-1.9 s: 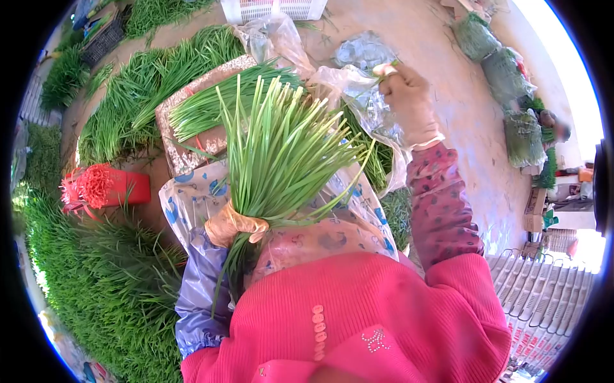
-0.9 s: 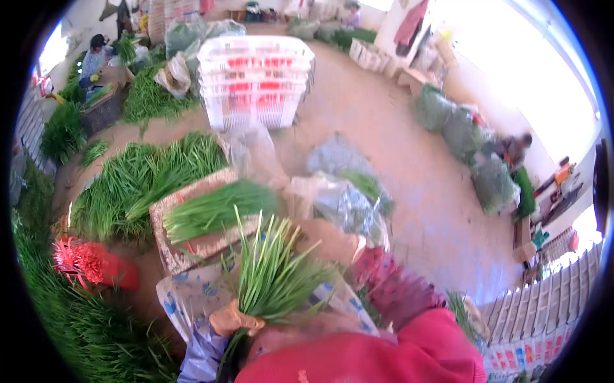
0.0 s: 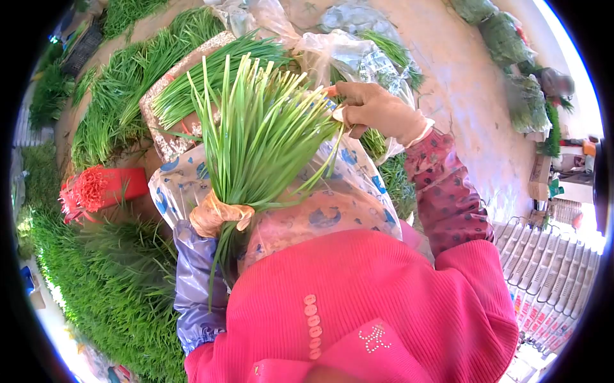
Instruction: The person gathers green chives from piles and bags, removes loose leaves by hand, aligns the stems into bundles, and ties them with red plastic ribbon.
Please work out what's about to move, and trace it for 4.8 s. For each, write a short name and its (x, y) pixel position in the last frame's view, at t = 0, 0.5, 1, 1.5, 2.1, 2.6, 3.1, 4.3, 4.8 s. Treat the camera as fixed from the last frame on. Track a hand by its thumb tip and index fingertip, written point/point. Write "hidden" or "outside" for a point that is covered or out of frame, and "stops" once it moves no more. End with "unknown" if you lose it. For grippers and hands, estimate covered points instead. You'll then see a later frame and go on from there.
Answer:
bundle of green chives: (254, 153) (252, 148) (264, 158) (262, 160) (267, 165) (273, 170) (218, 140) (225, 138) (263, 161)
left hand: (241, 213)/(250, 183) (245, 212)/(252, 179) (258, 222)/(263, 194) (255, 224)/(260, 188) (257, 229)/(265, 187) (261, 227)/(271, 202) (225, 200)/(228, 194) (232, 205)/(239, 175) (272, 222)/(280, 185)
right hand: (350, 110)/(332, 92) (341, 117)/(343, 103) (356, 91)/(344, 86) (347, 84)/(338, 74) (343, 68)/(333, 46) (297, 101)/(287, 93) (378, 133)/(368, 122) (325, 134)/(307, 106) (298, 98)/(251, 60)

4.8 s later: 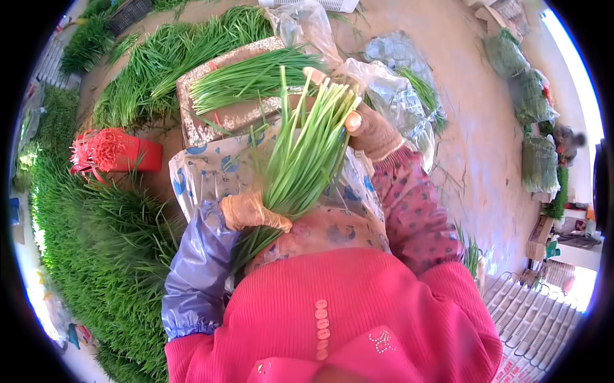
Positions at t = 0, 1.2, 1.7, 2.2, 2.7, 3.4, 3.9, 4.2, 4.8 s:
bundle of green chives: (299, 168) (302, 161) (450, 103) (361, 177) (322, 178) (316, 172) (311, 176) (303, 174) (296, 177)
left hand: (289, 228)/(304, 194) (306, 177)/(269, 122) (274, 185)/(260, 146) (291, 193)/(268, 127) (310, 167)/(303, 122) (292, 150)/(295, 129) (275, 165)/(294, 149) (261, 155)/(279, 134) (257, 162)/(275, 135)
right hand: (352, 119)/(311, 73) (291, 115)/(292, 94) (489, 60)/(493, 47) (316, 144)/(305, 118) (296, 111)/(281, 78) (265, 137)/(245, 79) (248, 144)/(226, 115) (243, 142)/(222, 115) (239, 150)/(224, 135)

